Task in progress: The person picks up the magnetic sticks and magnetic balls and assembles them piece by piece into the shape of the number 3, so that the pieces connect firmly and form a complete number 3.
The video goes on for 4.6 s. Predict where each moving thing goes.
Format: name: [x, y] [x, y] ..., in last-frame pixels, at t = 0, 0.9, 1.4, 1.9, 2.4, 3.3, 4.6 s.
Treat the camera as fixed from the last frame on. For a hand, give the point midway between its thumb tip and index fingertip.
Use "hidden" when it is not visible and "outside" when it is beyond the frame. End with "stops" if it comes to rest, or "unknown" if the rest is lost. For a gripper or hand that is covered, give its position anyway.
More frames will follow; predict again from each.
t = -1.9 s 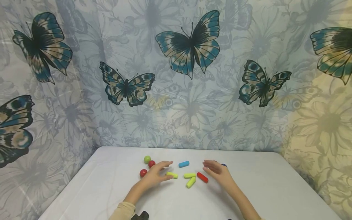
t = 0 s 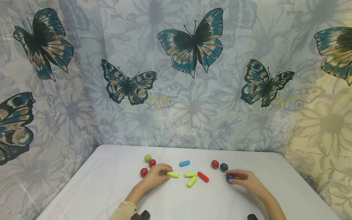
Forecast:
yellow-green magnetic stick: [173, 174] [172, 175] [175, 175] [181, 178] [187, 183] [192, 190] [190, 188]
dark blue magnetic ball: [230, 178] [230, 178] [229, 178] [227, 178] [222, 179] [210, 183] [203, 187]
left hand: [176, 175] [176, 176] [178, 177] [184, 180] [190, 185] [195, 191] [194, 190]
right hand: [233, 176] [234, 177] [234, 177] [231, 177] [227, 177] [215, 182] [208, 186]

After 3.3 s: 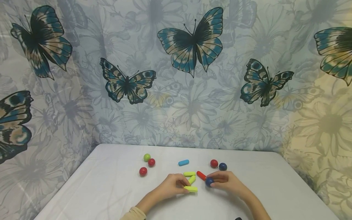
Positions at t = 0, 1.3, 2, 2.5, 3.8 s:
dark blue magnetic ball: [210, 182] [202, 186] [200, 187] [200, 187] hidden
left hand: [195, 190] [193, 189] [193, 189] [193, 189] [163, 164]
right hand: [214, 181] [207, 186] stops

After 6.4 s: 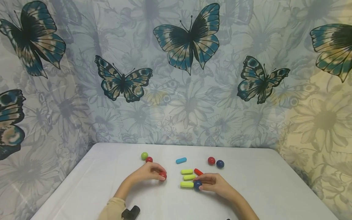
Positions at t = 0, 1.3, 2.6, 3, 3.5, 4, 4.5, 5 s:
red magnetic ball: [163, 176] [174, 183] stops
left hand: [169, 177] [181, 184] [183, 186] [187, 182] [192, 185] stops

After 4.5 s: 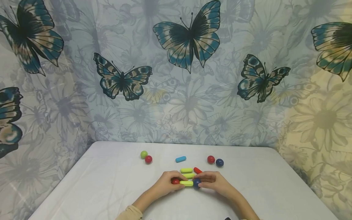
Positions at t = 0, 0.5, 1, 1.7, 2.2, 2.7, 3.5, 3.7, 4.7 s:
yellow-green magnetic stick: [189, 175] [189, 175] [189, 175] [189, 175] [189, 175] [187, 171] [181, 171] stops
yellow-green magnetic stick: [186, 170] [186, 170] [186, 170] [186, 170] [187, 167] [183, 166] [177, 165] stops
right hand: [202, 181] [204, 176] [202, 170] [193, 170] [191, 170] [188, 169] [188, 163] [192, 162] [203, 167]

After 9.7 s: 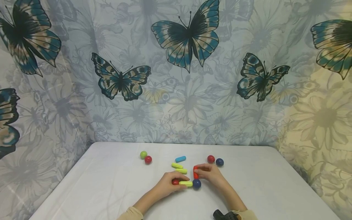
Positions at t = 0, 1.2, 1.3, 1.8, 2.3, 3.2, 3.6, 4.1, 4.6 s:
red magnetic ball: [211, 159] [211, 159] [211, 159] [211, 159] [208, 159] [204, 163] [200, 162] [196, 161] [195, 162]
right hand: [200, 169] [207, 161] [208, 159] [212, 156] [211, 159] [207, 162] [205, 161] [201, 160] [200, 161]

